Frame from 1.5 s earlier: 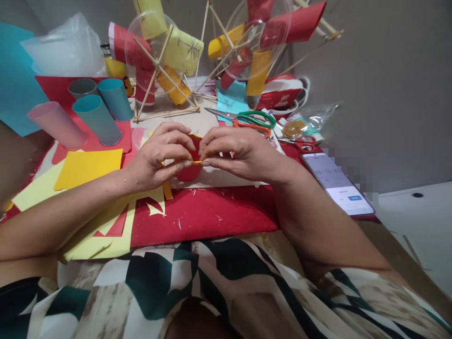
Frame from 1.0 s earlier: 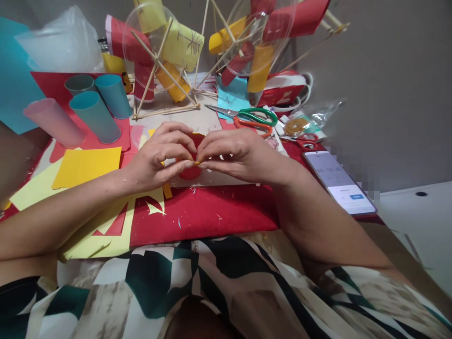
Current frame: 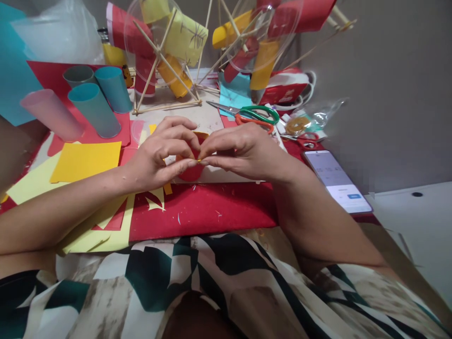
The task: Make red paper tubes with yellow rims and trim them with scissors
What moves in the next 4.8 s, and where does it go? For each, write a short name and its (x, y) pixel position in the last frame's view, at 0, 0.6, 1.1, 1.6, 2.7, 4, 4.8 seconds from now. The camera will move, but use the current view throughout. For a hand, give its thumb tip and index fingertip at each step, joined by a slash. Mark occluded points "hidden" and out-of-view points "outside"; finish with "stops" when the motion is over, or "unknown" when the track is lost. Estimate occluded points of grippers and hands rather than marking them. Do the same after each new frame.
red paper tube with yellow rim: (191, 159) (194, 160) (197, 168) (195, 170) (198, 166) (193, 163) (193, 165)
right hand: (200, 164)/(200, 167) (203, 167)/(201, 168) (206, 164)/(209, 170) (205, 168)/(209, 174) (206, 165)/(209, 170) (202, 159)/(202, 164) (205, 164)/(205, 168)

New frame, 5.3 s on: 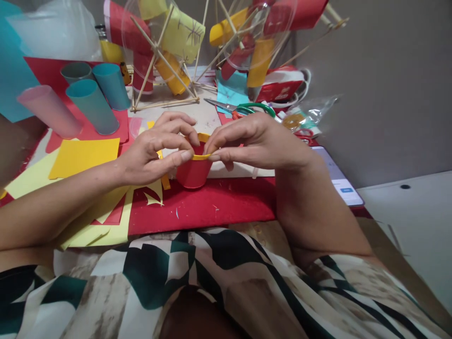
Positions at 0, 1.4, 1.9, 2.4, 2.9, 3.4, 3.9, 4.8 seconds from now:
red paper tube with yellow rim: (194, 164) (192, 164) (193, 159) (194, 157) (192, 155) (194, 159) (187, 162) (184, 170)
left hand: (196, 158)/(191, 162) (199, 167)/(195, 161) (199, 163)/(189, 163) (197, 162)/(193, 159) (198, 161)/(188, 163) (196, 156)/(192, 152) (199, 162)/(189, 161) (195, 162)/(191, 162)
right hand: (207, 161)/(206, 163) (203, 163)/(204, 166) (202, 160)/(203, 166) (206, 158)/(201, 159) (200, 159)/(201, 165) (202, 149)/(205, 157) (196, 161)/(200, 164) (198, 162)/(204, 167)

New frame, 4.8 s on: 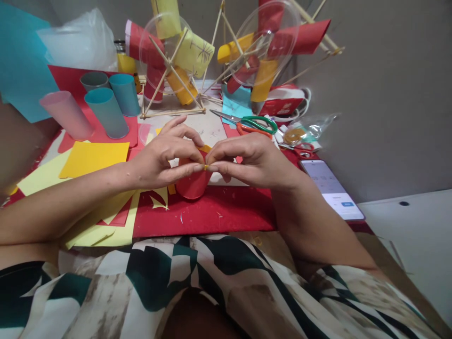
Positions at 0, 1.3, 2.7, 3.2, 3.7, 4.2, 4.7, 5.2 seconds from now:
red paper tube with yellow rim: (193, 175) (192, 172) (200, 164) (198, 168) (192, 176) (191, 177) (194, 175) (203, 177)
left hand: (205, 168)/(199, 168) (204, 173)/(196, 173) (204, 170)/(192, 168) (204, 155)/(195, 159) (206, 155)/(196, 161) (213, 167)/(199, 164) (211, 169)/(197, 172) (205, 146)/(194, 158)
right hand: (207, 169)/(212, 174) (202, 172)/(206, 175) (204, 166)/(211, 172) (205, 158)/(215, 160) (207, 164)/(203, 162) (207, 167)/(206, 168) (207, 171)/(208, 175) (225, 162)/(219, 164)

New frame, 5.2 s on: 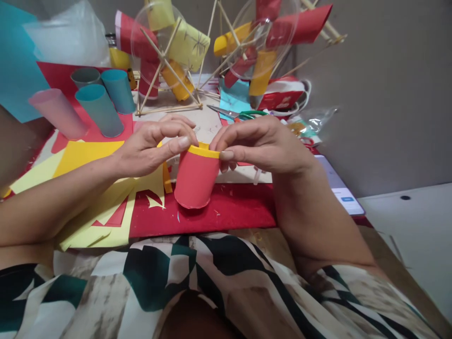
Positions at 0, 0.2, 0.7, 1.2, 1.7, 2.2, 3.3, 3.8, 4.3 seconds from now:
red paper tube with yellow rim: (197, 175) (191, 176) (192, 176) (195, 171) (188, 173) (192, 153) (186, 124) (190, 137) (205, 140)
left hand: (198, 144)/(189, 156) (199, 150)/(185, 163) (202, 163)/(191, 163) (199, 146)/(193, 157) (202, 160)/(192, 162) (187, 127)/(191, 121) (186, 141)/(173, 102) (192, 149)/(181, 124) (190, 161)/(187, 115)
right hand: (219, 160)/(214, 161) (214, 155)/(209, 156) (208, 171)/(212, 167) (207, 159)/(211, 159) (198, 164)/(204, 162) (206, 139)/(213, 141) (213, 108)/(214, 121) (214, 112)/(203, 111) (201, 139)/(204, 100)

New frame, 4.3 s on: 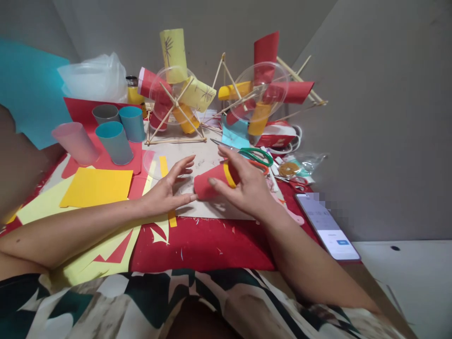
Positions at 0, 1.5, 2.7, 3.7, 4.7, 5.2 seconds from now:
red paper tube with yellow rim: (214, 182) (211, 182) (195, 195) (187, 195) (192, 195) (192, 182)
left hand: (198, 199)/(197, 157) (197, 197)/(213, 186) (196, 209)/(201, 179) (192, 196)/(186, 192) (192, 194)/(188, 194) (189, 200)/(194, 199)
right hand: (210, 181)/(215, 147) (212, 164)/(208, 162) (195, 170)/(195, 176) (193, 196)/(192, 199) (202, 193)/(203, 199) (208, 173)/(204, 164)

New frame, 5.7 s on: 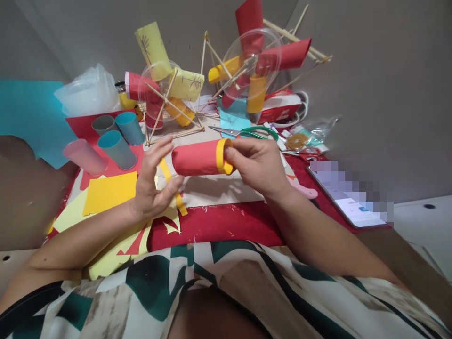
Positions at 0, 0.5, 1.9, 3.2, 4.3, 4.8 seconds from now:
left hand: (181, 181)/(175, 147) (174, 158)/(181, 145) (179, 164)/(178, 154) (192, 175)/(182, 149) (191, 184)/(177, 149) (189, 181)/(173, 146)
right hand: (219, 150)/(217, 161) (212, 154)/(217, 163) (212, 147)/(215, 149) (200, 166)/(201, 170) (208, 155)/(208, 158) (213, 150)/(215, 152)

